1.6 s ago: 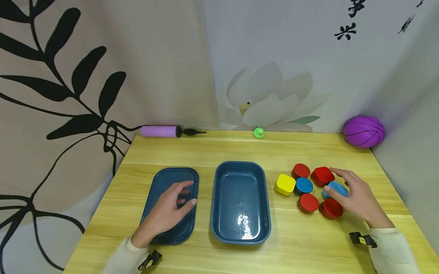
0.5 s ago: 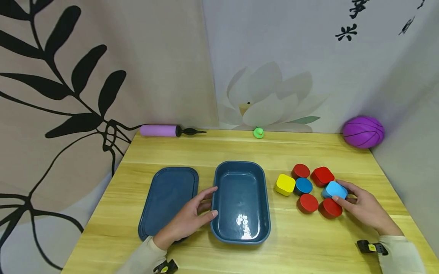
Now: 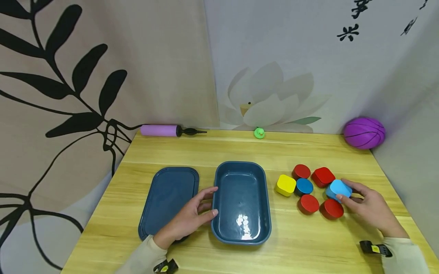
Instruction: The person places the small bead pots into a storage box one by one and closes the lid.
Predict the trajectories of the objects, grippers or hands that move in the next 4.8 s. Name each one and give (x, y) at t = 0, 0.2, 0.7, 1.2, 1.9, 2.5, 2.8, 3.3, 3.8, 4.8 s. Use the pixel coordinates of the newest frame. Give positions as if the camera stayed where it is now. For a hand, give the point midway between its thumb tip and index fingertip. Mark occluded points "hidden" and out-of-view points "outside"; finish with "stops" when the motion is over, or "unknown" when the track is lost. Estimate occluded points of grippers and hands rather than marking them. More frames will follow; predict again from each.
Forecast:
light blue square bead pot: (338, 190) (340, 189) (327, 183) (297, 177) (261, 189) (238, 211) (232, 223) (230, 227) (230, 229) (231, 223)
right hand: (334, 187) (336, 186) (323, 180) (293, 176) (255, 188) (231, 209) (224, 221) (222, 226) (224, 219) (284, 171)

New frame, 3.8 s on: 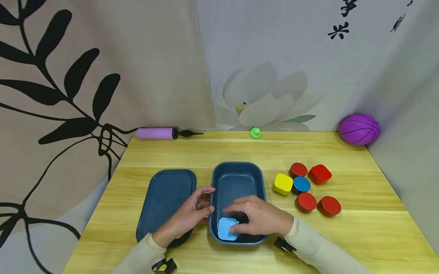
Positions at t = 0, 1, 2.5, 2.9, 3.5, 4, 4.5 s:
red square bead pot: (320, 174) (320, 174) (322, 169) (314, 166) (281, 174) (257, 196) (246, 215)
right hand: (222, 220) (281, 169) (316, 166) (308, 163) (276, 172) (251, 194) (239, 214)

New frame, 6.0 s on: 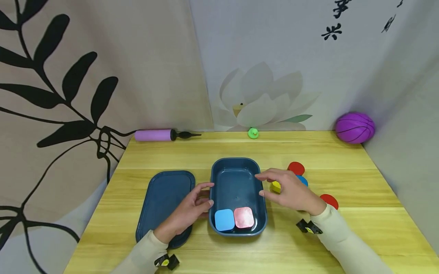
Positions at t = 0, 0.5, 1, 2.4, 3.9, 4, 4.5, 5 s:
red round bead pot: (329, 202) (329, 202) (329, 202) (328, 195) (256, 178) (251, 180) (232, 190) (222, 198)
right hand: (254, 186) (287, 174) (310, 184) (318, 193) (247, 179) (241, 181) (223, 191) (212, 201)

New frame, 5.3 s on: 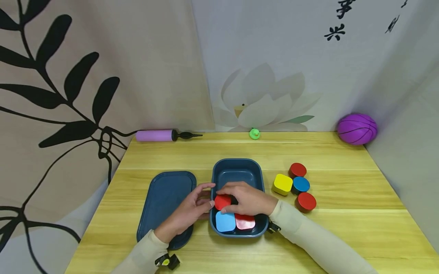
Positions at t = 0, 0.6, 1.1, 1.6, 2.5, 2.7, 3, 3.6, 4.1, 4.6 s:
red round bead pot: (297, 170) (297, 170) (297, 170) (297, 170) (299, 169) (299, 168) (299, 166) (284, 167) (264, 175) (246, 189)
right hand: (214, 202) (228, 187) (259, 170) (286, 164) (289, 164) (290, 163) (289, 161) (273, 164) (252, 174) (235, 189)

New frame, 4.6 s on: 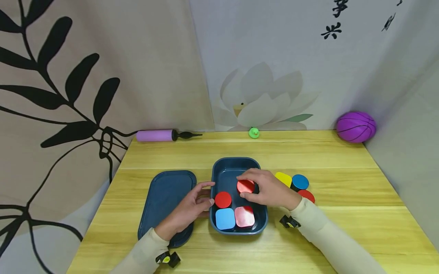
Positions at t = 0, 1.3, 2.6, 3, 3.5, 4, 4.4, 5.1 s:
red round bead pot: (246, 186) (240, 199) stops
blue round bead pot: (299, 182) (299, 182) (299, 182) (300, 181) (301, 176) (296, 166) (280, 160) (247, 167)
right hand: (235, 187) (235, 192) (289, 178) (290, 179) (293, 173) (287, 164) (273, 159) (238, 167)

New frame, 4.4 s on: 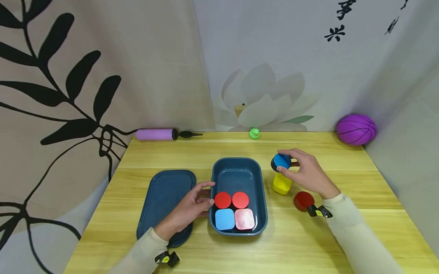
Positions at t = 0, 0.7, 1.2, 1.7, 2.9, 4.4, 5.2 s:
blue round bead pot: (281, 162) (248, 167) (232, 177) (223, 184) stops
yellow square bead pot: (282, 183) (282, 183) (282, 183) (282, 183) (282, 183) (283, 180) (268, 169)
right hand: (274, 160) (239, 168) (224, 177) (218, 185) (256, 168) (278, 178) (263, 168)

